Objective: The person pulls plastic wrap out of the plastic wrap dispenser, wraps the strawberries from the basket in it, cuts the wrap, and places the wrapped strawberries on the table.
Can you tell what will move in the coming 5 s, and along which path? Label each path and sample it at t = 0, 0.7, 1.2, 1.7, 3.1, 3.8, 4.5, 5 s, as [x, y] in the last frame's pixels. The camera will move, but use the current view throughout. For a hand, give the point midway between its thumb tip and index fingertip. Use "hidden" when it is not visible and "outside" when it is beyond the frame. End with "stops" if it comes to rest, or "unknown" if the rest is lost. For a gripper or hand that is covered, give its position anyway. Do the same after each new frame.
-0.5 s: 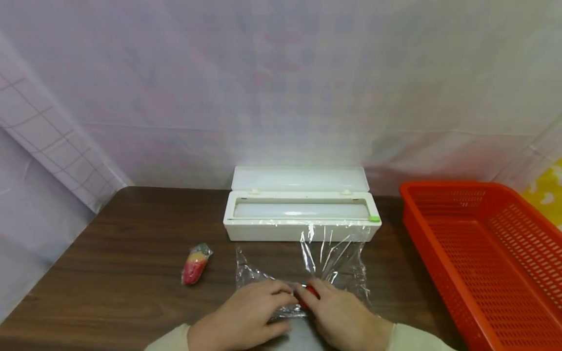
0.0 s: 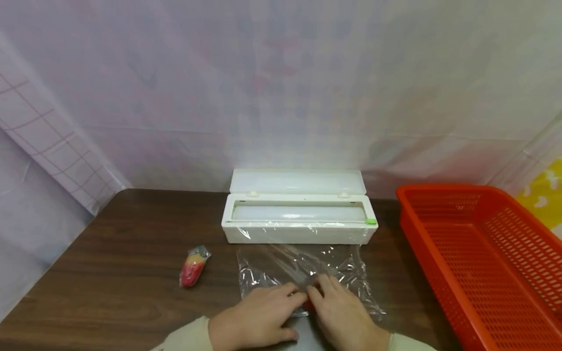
red strawberry: [308, 303] [310, 306] [309, 310] [306, 303] [312, 293] [317, 287] [310, 281] [307, 280]
clear plastic wrap sheet: [303, 271] [301, 269] [301, 266] [300, 265] [301, 258] [302, 256] stops
left hand: [302, 316] [303, 309] [304, 308] [300, 309] [305, 292] [307, 293] [305, 284] [304, 279]
right hand: [312, 297] [306, 305] [305, 301] [302, 303] [307, 294] [309, 289] [306, 279] [309, 279]

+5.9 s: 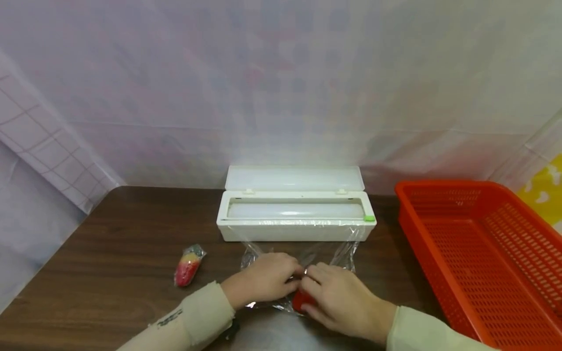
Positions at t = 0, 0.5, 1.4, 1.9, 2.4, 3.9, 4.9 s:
red strawberry: [302, 300] [300, 299] [306, 289] [301, 282] [304, 282] [301, 259] [309, 243]
clear plastic wrap sheet: [300, 258] [302, 261] [299, 253] [301, 257] [299, 252] [312, 240] [307, 238]
left hand: [300, 283] [292, 290] [301, 291] [296, 285] [296, 277] [307, 259] [304, 243]
right hand: [301, 297] [301, 298] [302, 284] [296, 284] [303, 278] [303, 266] [307, 243]

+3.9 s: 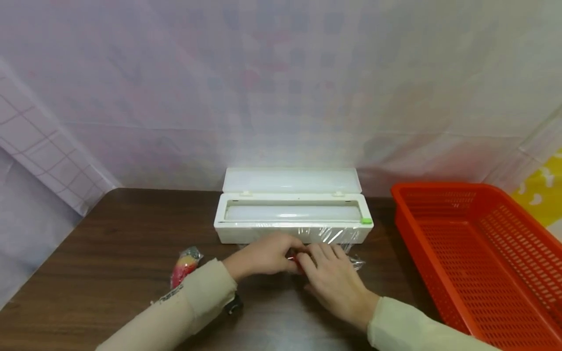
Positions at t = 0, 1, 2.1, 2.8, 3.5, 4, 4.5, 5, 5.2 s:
red strawberry: [298, 261] [306, 244] [307, 235] [308, 236] [310, 232] [308, 236] stops
clear plastic wrap sheet: [309, 242] [304, 239] [306, 233] [314, 236] [316, 233] [305, 232] stops
left hand: [304, 261] [301, 245] [301, 234] [298, 234] [301, 235] stops
right hand: [300, 268] [304, 245] [305, 234] [363, 215] [333, 228] [308, 225] [308, 230] stops

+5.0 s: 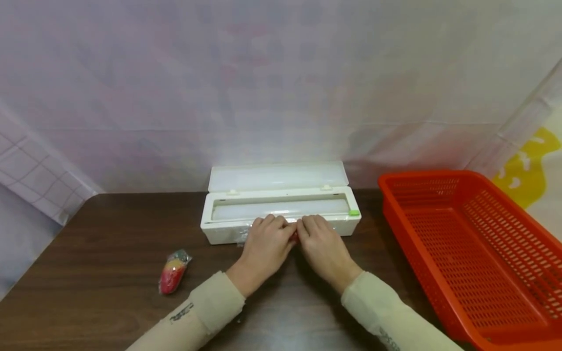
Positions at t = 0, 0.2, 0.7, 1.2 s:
left hand: [295, 231] [294, 232] [293, 220] unknown

